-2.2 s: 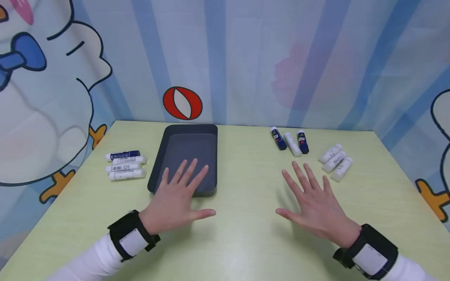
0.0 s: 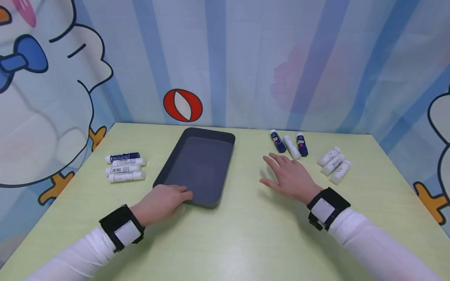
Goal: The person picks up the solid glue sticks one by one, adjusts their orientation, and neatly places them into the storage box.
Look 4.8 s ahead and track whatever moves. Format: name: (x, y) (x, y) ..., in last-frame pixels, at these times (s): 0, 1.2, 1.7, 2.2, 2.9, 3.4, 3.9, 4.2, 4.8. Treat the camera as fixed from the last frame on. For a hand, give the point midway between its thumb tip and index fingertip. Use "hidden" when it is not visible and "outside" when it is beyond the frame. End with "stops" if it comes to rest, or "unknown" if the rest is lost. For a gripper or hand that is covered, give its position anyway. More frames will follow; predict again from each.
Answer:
dark gray tray: (198, 165) (236, 195) (242, 196) (243, 195) (247, 195) stops
left hand: (188, 195) (200, 216) (195, 207) (193, 195) (197, 187) (202, 183) (203, 183) (201, 188) (200, 187)
right hand: (259, 166) (256, 157) (270, 162) (278, 171) (287, 178) (287, 176) (296, 171) (306, 165) (334, 159)

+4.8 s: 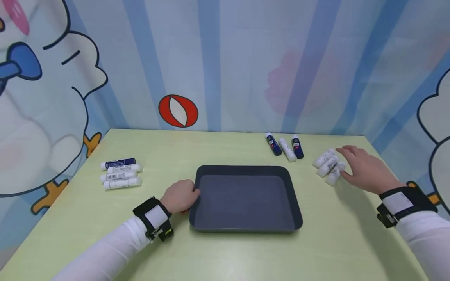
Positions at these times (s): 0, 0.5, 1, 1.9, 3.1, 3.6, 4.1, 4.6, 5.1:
white glue stick: (335, 173) (335, 174) (334, 175) (339, 179) (307, 169) (283, 189) (283, 194) (285, 197) (285, 197)
right hand: (329, 160) (324, 174) (322, 175) (328, 178) (296, 168) (273, 173) (272, 183) stops

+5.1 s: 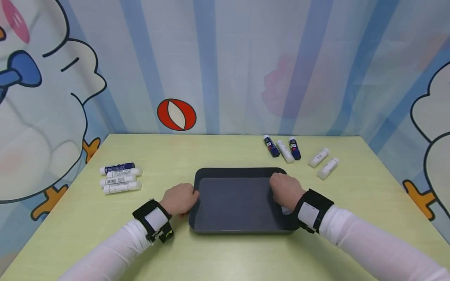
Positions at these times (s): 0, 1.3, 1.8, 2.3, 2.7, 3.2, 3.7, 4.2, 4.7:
white glue stick: (328, 168) (328, 168) (327, 169) (328, 171) (327, 171) (316, 159) (288, 164) (275, 181) (273, 194)
right hand: (271, 184) (325, 159) (319, 168) (316, 171) (317, 172) (305, 159) (278, 159) (265, 167) (263, 180)

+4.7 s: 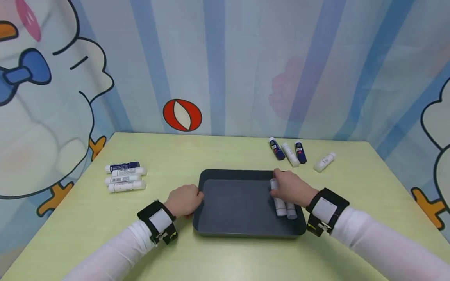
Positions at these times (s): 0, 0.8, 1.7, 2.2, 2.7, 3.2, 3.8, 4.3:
white glue stick: (325, 162) (325, 162) (325, 162) (325, 162) (323, 164) (324, 167) (325, 161) (308, 167)
right hand: (268, 182) (268, 184) (325, 153) (316, 162) (315, 163) (317, 168) (313, 158) (297, 154)

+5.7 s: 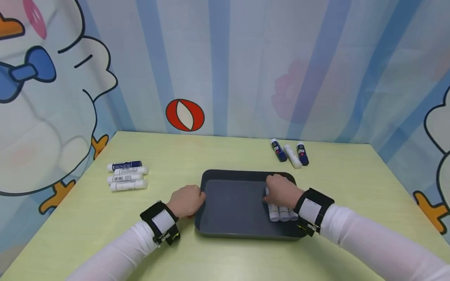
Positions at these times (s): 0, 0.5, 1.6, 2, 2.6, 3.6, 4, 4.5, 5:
blue glue stick with white end: (302, 154) (302, 154) (302, 154) (302, 154) (301, 153) (305, 140) (312, 133) (313, 141) (292, 164)
right hand: (263, 190) (262, 187) (305, 143) (303, 143) (299, 153) (302, 145) (308, 136) (309, 143) (290, 164)

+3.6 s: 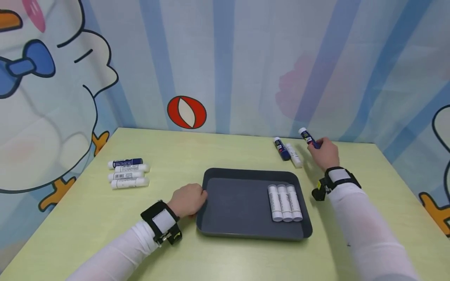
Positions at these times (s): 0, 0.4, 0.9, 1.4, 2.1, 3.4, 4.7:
blue glue stick with white end: (309, 139) (317, 132) (318, 140) (297, 164) (266, 185) (257, 177) (264, 193)
left hand: (204, 194) (205, 194) (205, 194) (212, 177) (250, 184) (248, 187) (204, 191)
right hand: (306, 144) (313, 135) (314, 142) (294, 164) (268, 183) (263, 165) (259, 174)

